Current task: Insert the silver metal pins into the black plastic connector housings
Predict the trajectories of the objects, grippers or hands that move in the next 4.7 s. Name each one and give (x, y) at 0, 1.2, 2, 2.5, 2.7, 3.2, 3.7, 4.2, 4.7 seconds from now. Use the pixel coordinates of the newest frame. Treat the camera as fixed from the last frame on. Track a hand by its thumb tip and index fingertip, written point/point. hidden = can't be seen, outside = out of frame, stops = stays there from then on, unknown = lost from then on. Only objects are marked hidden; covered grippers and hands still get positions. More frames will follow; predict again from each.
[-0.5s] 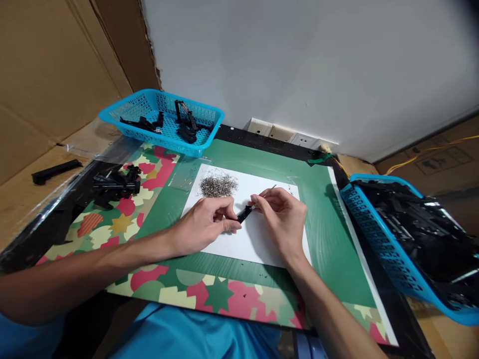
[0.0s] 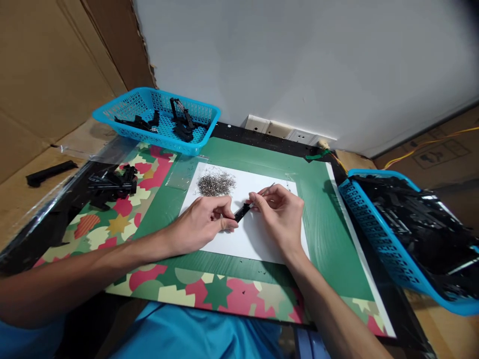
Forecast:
black plastic connector housing: (242, 211) (232, 180) (274, 207) hidden hidden hidden hidden hidden hidden
black plastic connector housing: hidden hidden hidden hidden hidden hidden hidden (184, 117) (195, 132)
thin metal pick tool: (269, 189) (208, 231) (370, 212) outside hidden hidden hidden hidden hidden
left hand: (235, 222)/(227, 221) (229, 188)/(221, 186) (242, 218)/(245, 201) (235, 210)/(237, 215) (231, 206)/(233, 211) (183, 140)/(188, 141) (190, 143)/(189, 138) (187, 123)/(182, 123) (204, 120)/(206, 122)
right hand: (253, 193)/(260, 201) (212, 235)/(208, 236) (296, 200)/(291, 204) outside unknown

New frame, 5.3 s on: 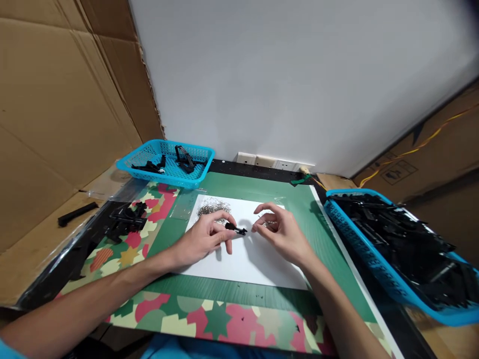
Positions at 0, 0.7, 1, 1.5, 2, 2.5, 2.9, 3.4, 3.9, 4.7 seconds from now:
black plastic connector housing: (235, 228) (238, 239) (238, 240) (238, 238) (236, 237) (236, 235) (237, 236) (238, 236) (237, 235) (240, 267)
left hand: (238, 232)/(235, 227) (235, 248)/(236, 241) (233, 250)/(233, 251) (230, 248)/(231, 248) (231, 247)/(232, 245) (234, 247)/(230, 245) (231, 247)/(228, 248) (228, 249)/(231, 247) (228, 247)/(231, 247) (234, 288)/(236, 283)
right hand: (257, 225)/(256, 215) (257, 237)/(253, 225) (255, 235)/(248, 225) (252, 233)/(243, 224) (257, 238)/(244, 232) (254, 231)/(247, 225) (262, 217)/(254, 217) (247, 217)/(251, 225) (247, 219)/(250, 225) (222, 231)/(225, 234)

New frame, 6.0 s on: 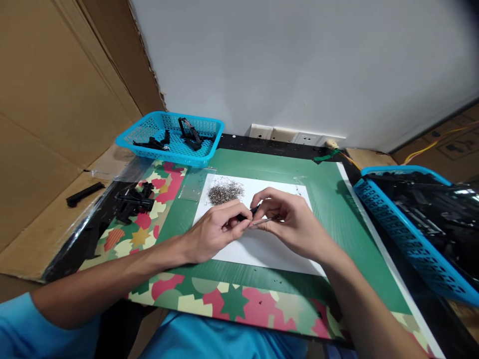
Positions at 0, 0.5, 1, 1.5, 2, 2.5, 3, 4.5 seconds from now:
black plastic connector housing: (249, 212) (248, 197) (248, 195) (248, 198) (248, 199) (251, 205) (248, 202) (247, 204)
thin metal pick tool: (260, 221) (262, 210) (262, 233) (260, 239) (260, 237) (272, 246) (277, 251) (277, 251)
left hand: (249, 222)/(249, 226) (242, 210)/(245, 212) (240, 215)/(237, 201) (239, 217)/(236, 209) (242, 219)/(235, 212) (241, 223)/(236, 214) (242, 222)/(235, 215) (237, 221)/(232, 213)
right hand: (251, 220)/(252, 211) (248, 210)/(249, 211) (259, 214)/(252, 216) (260, 217)/(252, 221) (258, 216)/(249, 218) (259, 216)/(249, 221) (257, 218)/(250, 222) (254, 222)/(242, 220)

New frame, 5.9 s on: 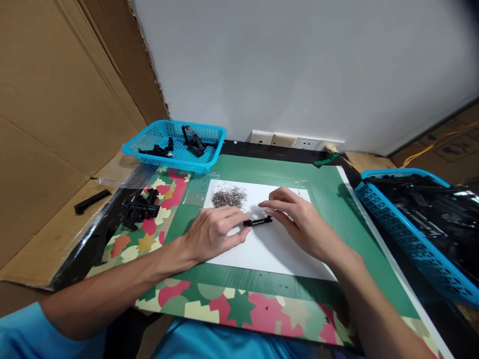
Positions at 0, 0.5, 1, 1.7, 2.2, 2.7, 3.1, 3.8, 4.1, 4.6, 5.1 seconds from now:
black plastic connector housing: (257, 221) (252, 223) (251, 224) (259, 216) (272, 218) (444, 167) hidden hidden hidden hidden hidden
black plastic connector housing: hidden hidden hidden hidden hidden hidden hidden (193, 141) (191, 136) (186, 128) (225, 173)
thin metal pick tool: hidden (264, 200) (262, 201) hidden hidden hidden (382, 152) hidden hidden hidden hidden
left hand: (247, 227)/(249, 220) (247, 228)/(251, 222) (248, 228)/(250, 223) (245, 220)/(247, 213) (248, 219)/(252, 208) (243, 226)/(256, 222) (238, 219)/(251, 216) (197, 146)/(196, 142) unknown
right hand: (270, 208)/(259, 209) (255, 209)/(256, 216) (254, 209)/(256, 220) (277, 199)/(268, 201) (286, 215)/(285, 217) (447, 166)/(446, 167) (377, 154)/(370, 157) (307, 185)/(302, 183) (304, 184)/(297, 182) (286, 203)/(281, 203) (225, 223)/(219, 221)

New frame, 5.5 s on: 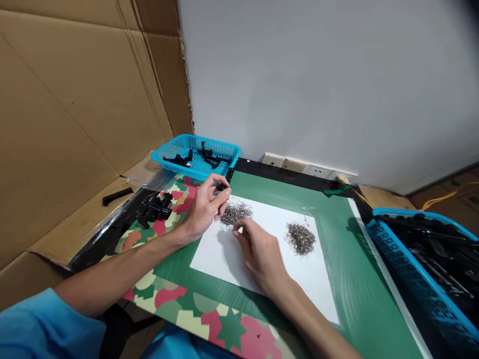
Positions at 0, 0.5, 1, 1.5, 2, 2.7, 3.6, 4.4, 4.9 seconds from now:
black plastic connector housing: (220, 186) (255, 209) (251, 209) (251, 208) (254, 214) (255, 217) (261, 226) (260, 234) (255, 238)
thin metal pick tool: hidden hidden hidden (265, 234) hidden hidden hidden hidden (270, 215)
left hand: (232, 189)/(228, 186) (254, 222)/(255, 222) (252, 223)/(254, 225) (252, 226)/(255, 226) (247, 226)/(250, 210) (246, 231)/(249, 215) (247, 221)/(247, 222) (251, 239)/(254, 232) (251, 243)/(255, 240)
right hand: (240, 231)/(235, 232) (260, 224)/(256, 228) (261, 224)/(258, 223) (262, 232)/(259, 231) (266, 236)/(258, 236) (260, 239)/(251, 237) (268, 233)/(256, 233) (275, 226)/(263, 223) (259, 223)/(262, 224)

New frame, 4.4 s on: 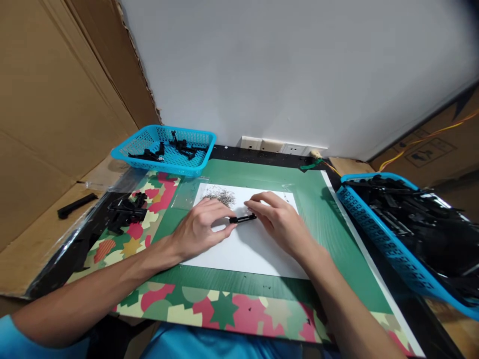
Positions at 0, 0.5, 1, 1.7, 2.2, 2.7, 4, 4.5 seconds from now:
black plastic connector housing: (242, 218) (238, 223) (237, 223) (237, 223) (238, 223) (237, 223) (235, 206) (238, 212)
thin metal pick tool: hidden (249, 199) (247, 199) (251, 199) (248, 201) (245, 201) (275, 209) (272, 213)
left hand: (234, 225)/(237, 218) (234, 229)/(238, 224) (235, 229)/(237, 226) (234, 227)/(236, 225) (234, 228)/(236, 226) (234, 227)/(235, 228) (227, 214)/(229, 206) (230, 220)/(236, 214)
right hand: (255, 208)/(244, 208) (239, 207)/(242, 208) (239, 207)/(243, 214) (240, 207)/(245, 212) (238, 208)/(244, 211) (234, 209)/(241, 216) (273, 212)/(272, 214) (272, 215)/(271, 217)

